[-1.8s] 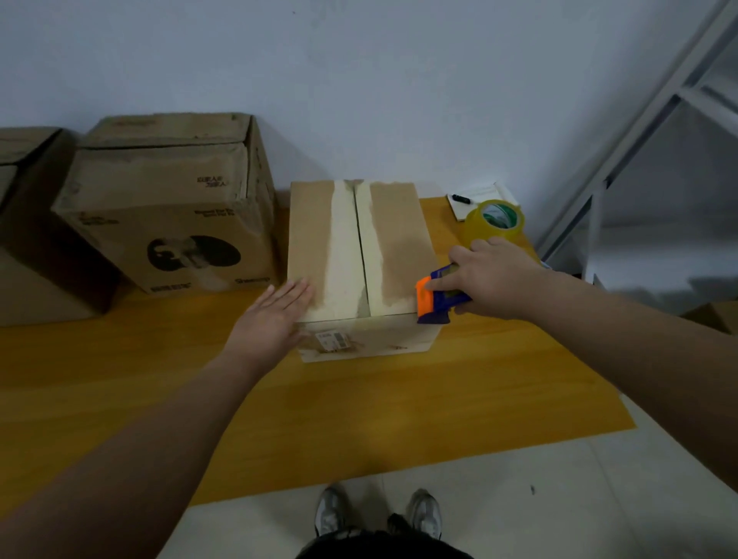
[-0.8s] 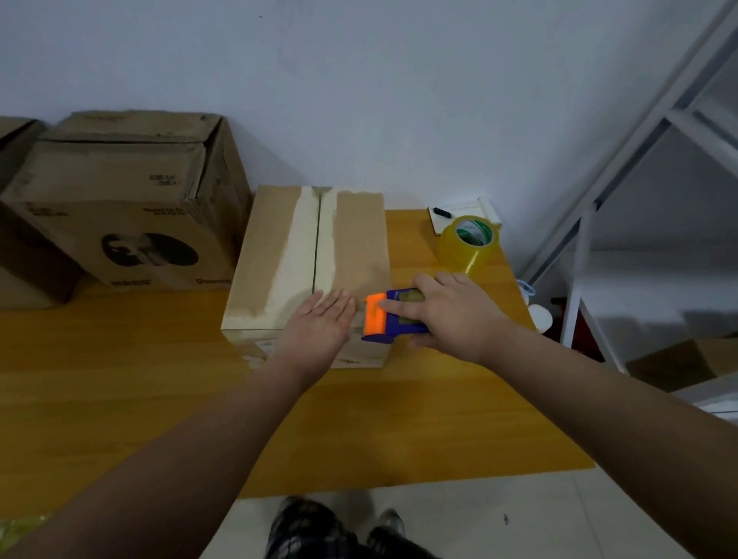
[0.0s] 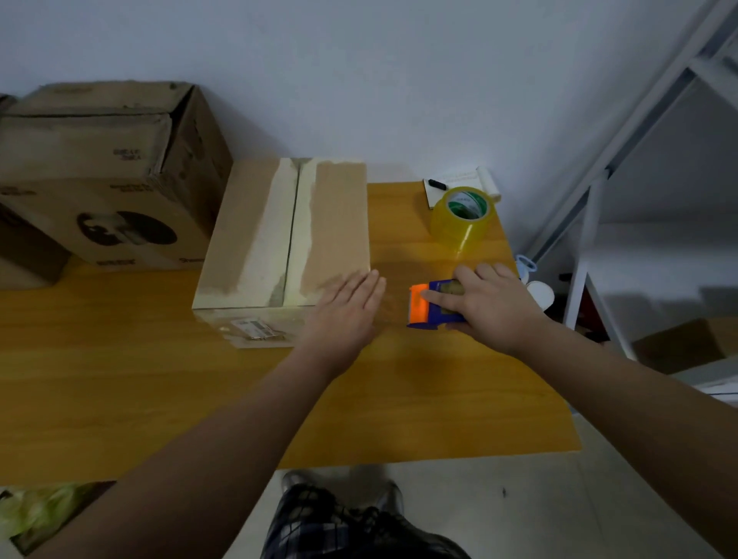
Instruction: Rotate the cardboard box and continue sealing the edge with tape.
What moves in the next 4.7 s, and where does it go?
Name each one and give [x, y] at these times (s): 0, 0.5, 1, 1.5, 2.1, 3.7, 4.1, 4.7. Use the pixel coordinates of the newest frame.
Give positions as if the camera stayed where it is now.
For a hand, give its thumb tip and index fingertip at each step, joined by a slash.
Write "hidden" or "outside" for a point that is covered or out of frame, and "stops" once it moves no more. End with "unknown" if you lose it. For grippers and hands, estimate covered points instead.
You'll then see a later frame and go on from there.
blue and orange tape dispenser: [439, 304] [458, 310] [430, 311] [437, 325] [412, 348] stops
left hand: [379, 316]/[387, 268] [363, 318]/[371, 281] [363, 320]/[371, 284] [376, 310]/[369, 282] [395, 315]/[370, 288] [345, 319]/[343, 271] unknown
right hand: [461, 339]/[439, 296] [477, 337]/[449, 293] [412, 316]/[407, 298] [432, 305]/[455, 309] [416, 297]/[390, 328] [410, 302]/[389, 296] unknown

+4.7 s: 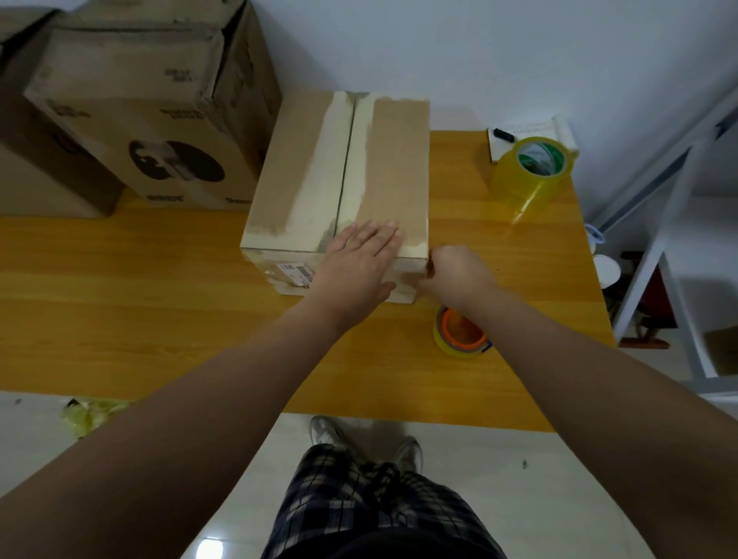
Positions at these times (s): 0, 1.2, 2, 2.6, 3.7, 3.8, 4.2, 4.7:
small cardboard box with pale strips along its seam: [341, 191] [339, 190] [322, 187] [311, 183] [335, 181] stops
left hand: [398, 272]/[402, 215] [394, 283]/[388, 224] [265, 234]/[283, 210] [273, 256]/[284, 216] [370, 255]/[381, 207] [372, 255]/[383, 210] [416, 263]/[405, 217] [311, 248]/[306, 208]
right hand: [402, 273]/[424, 275] [407, 280]/[415, 263] [279, 239]/[300, 223] [291, 252]/[307, 212] [394, 247]/[395, 215] [393, 261]/[395, 218] [419, 221]/[428, 206] [415, 226]/[428, 209]

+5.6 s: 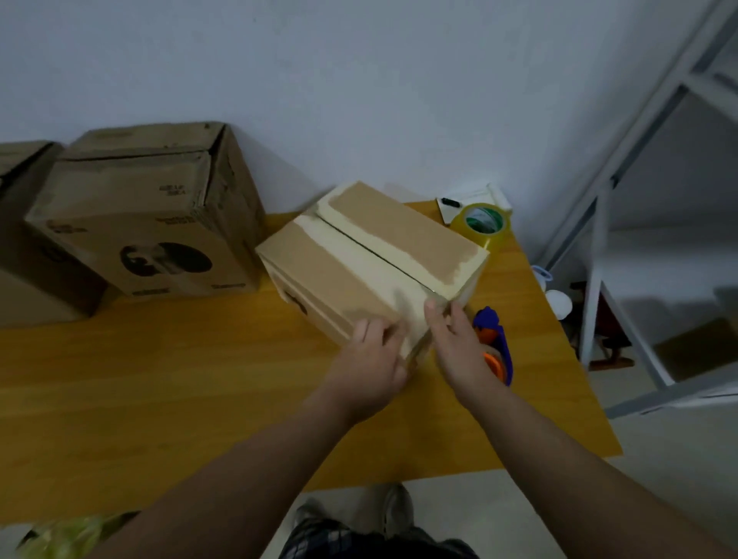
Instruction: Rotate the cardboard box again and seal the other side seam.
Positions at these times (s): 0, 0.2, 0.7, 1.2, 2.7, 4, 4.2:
small cardboard box with pale strips along its seam: [371, 265] [356, 272] [333, 271] [333, 267] [344, 252] stops
blue and orange tape dispenser: [491, 348] [491, 348] [491, 348] [491, 348] [414, 217] [307, 292] [295, 289]
left hand: [403, 350]/[402, 311] [377, 338]/[383, 315] [293, 316]/[283, 283] [337, 361]/[353, 314] [379, 184]/[380, 209] [229, 286]/[225, 303] [242, 298]/[220, 304]
right hand: [423, 306]/[445, 293] [410, 308]/[443, 278] [417, 266]/[461, 258] [375, 271]/[396, 263] [436, 243]/[427, 190] [339, 310]/[305, 260] [328, 295]/[294, 255]

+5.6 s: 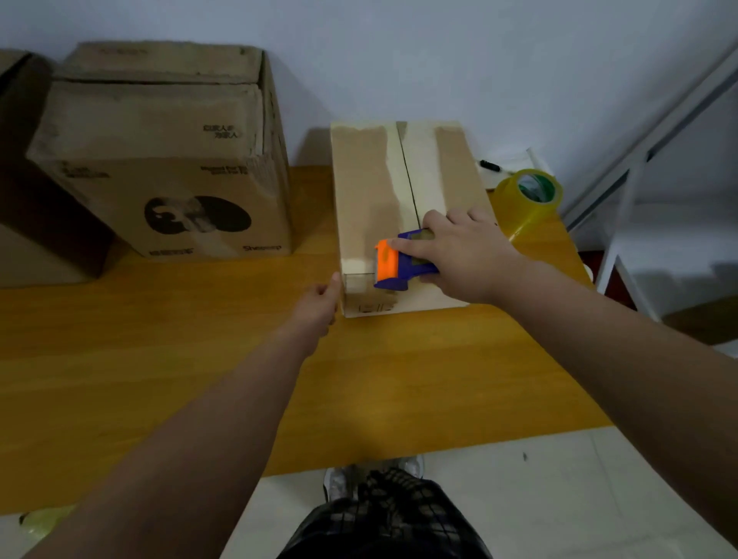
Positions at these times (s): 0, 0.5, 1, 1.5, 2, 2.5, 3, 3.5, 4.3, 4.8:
blue and orange tape dispenser: [406, 260] [407, 261] [406, 259] [407, 259] [403, 257] [405, 256] [406, 257] [492, 252] [490, 250] [579, 231]
left hand: [336, 274]/[337, 293] [312, 267]/[313, 263] [334, 288]/[343, 298] [356, 283]/[367, 225] [356, 273]/[366, 249] [355, 286]/[362, 233] [356, 270]/[367, 233] [354, 269]/[360, 238] [440, 285]/[448, 229] [446, 280]/[450, 234]
right hand: [415, 266]/[384, 225] [414, 268]/[386, 225] [414, 269]/[387, 224] [412, 266]/[385, 223] [411, 263]/[384, 220] [412, 264]/[385, 219] [414, 273]/[380, 226] [495, 267]/[466, 224] [483, 256]/[459, 230] [575, 255]/[544, 200]

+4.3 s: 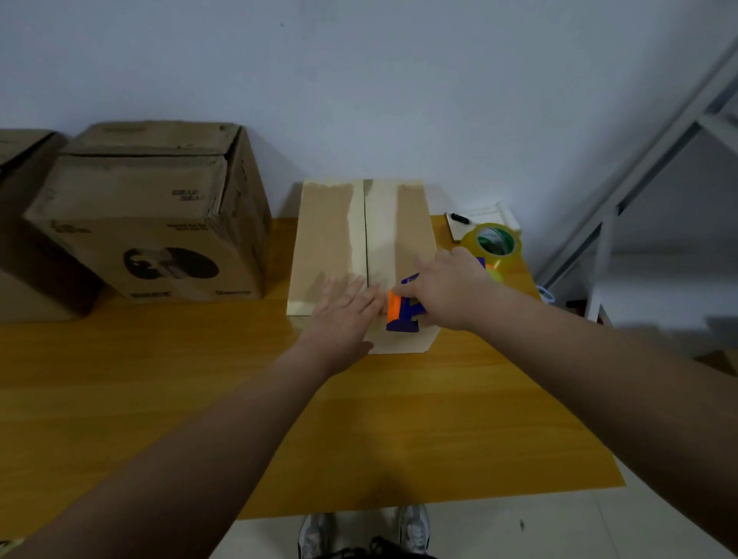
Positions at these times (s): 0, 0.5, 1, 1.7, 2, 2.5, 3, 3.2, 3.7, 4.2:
small cardboard box with pale strips along its seam: [366, 260] [374, 263] [390, 266] [393, 262] [392, 266] [391, 266] [390, 268] stops
blue and orange tape dispenser: [420, 302] [538, 292] [590, 305] [609, 300] [584, 301] [578, 303] [594, 305] [592, 304] [575, 307] [583, 313]
left hand: [377, 334]/[385, 281] [382, 330]/[387, 286] [426, 335]/[410, 275] [457, 311]/[449, 272] [456, 308]/[450, 271] [456, 308]/[450, 272] [450, 306]/[450, 271] [451, 306]/[450, 271] [460, 309]/[448, 272] [457, 305]/[450, 271]
right hand: [412, 308]/[392, 282] [495, 310]/[467, 257] [515, 312]/[490, 264] [537, 327]/[515, 283] [525, 331]/[500, 284] [502, 307]/[466, 283] [536, 334]/[508, 286] [533, 332]/[507, 286] [499, 320]/[467, 292] [504, 324]/[473, 298]

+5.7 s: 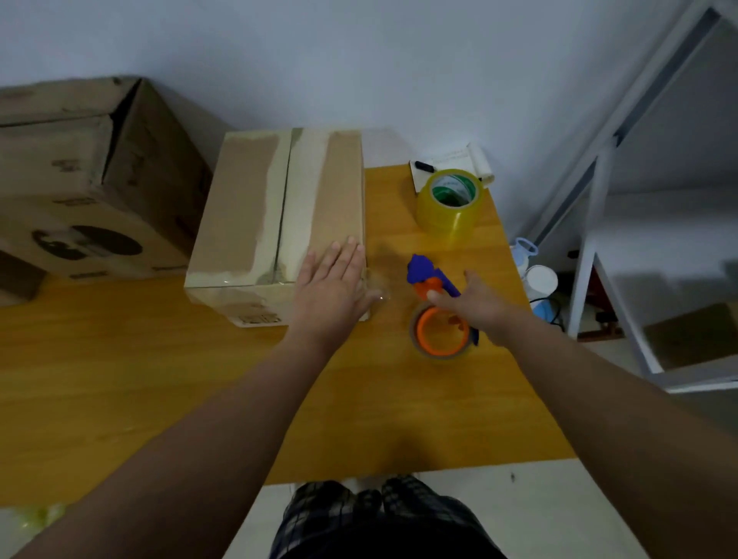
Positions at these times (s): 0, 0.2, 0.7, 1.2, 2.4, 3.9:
small cardboard box with pale strips along its seam: [281, 224] [284, 223] [281, 222] [279, 221] [277, 226] [264, 229]
blue and orange tape dispenser: [441, 309] [431, 333] [425, 342] stops
left hand: [381, 283]/[360, 236] [385, 283]/[358, 236] [381, 290]/[359, 239] [339, 294]/[337, 244] [341, 293]/[339, 240] [214, 325]/[199, 266]
right hand: [426, 291]/[460, 272] [418, 312]/[433, 321] [383, 271]/[401, 266] [369, 281]/[394, 267] [368, 285]/[350, 251] [338, 307]/[343, 261]

